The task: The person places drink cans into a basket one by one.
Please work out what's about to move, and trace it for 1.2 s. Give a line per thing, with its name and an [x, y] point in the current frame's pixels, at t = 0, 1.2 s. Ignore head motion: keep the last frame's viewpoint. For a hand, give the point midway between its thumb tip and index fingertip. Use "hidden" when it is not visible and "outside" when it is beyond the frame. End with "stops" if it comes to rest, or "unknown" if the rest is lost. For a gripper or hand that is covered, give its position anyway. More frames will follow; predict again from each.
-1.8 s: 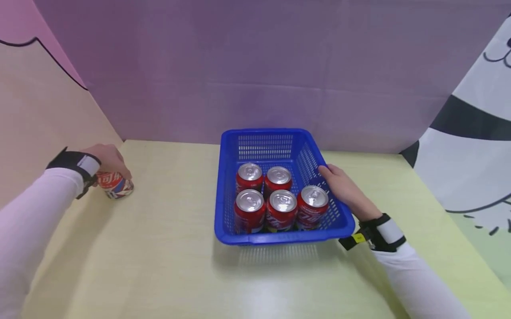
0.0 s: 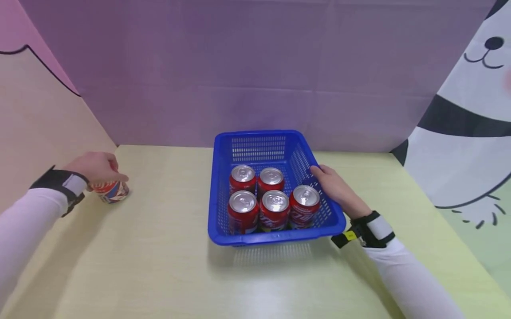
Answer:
red cola can: [109, 184] [150, 146]
left hand: [125, 176] [165, 142]

